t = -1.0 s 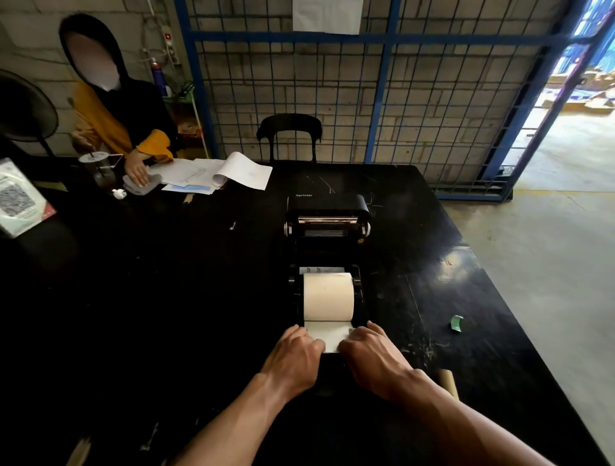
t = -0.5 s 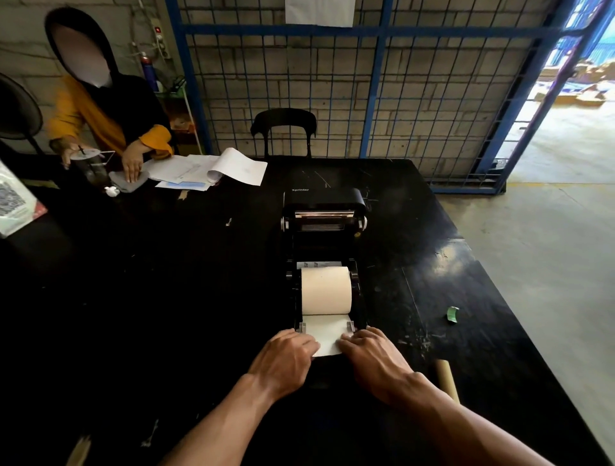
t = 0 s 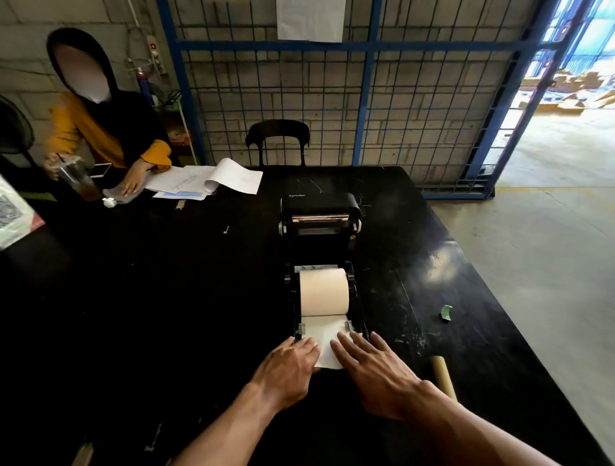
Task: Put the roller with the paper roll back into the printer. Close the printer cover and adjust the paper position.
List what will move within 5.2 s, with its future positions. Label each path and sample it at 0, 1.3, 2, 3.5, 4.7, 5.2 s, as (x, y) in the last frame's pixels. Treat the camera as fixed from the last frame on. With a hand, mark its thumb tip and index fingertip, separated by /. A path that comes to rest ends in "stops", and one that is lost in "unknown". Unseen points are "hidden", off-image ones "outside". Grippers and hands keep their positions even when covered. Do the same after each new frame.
white paper roll with loose end: (325, 309) (325, 335) (321, 316) (343, 398) stops
black printer cover: (320, 215) (320, 215) (320, 215) (322, 212) (327, 287) (327, 301)
left hand: (316, 355)/(320, 331) (317, 385)/(314, 375) (299, 350)/(313, 351) (290, 193)/(281, 204) (279, 311)/(286, 321) (284, 332)/(289, 340)
right hand: (349, 379)/(333, 332) (355, 379)/(343, 367) (351, 354)/(348, 350) (343, 189)/(353, 191) (356, 291)/(369, 305) (356, 324)/(364, 337)

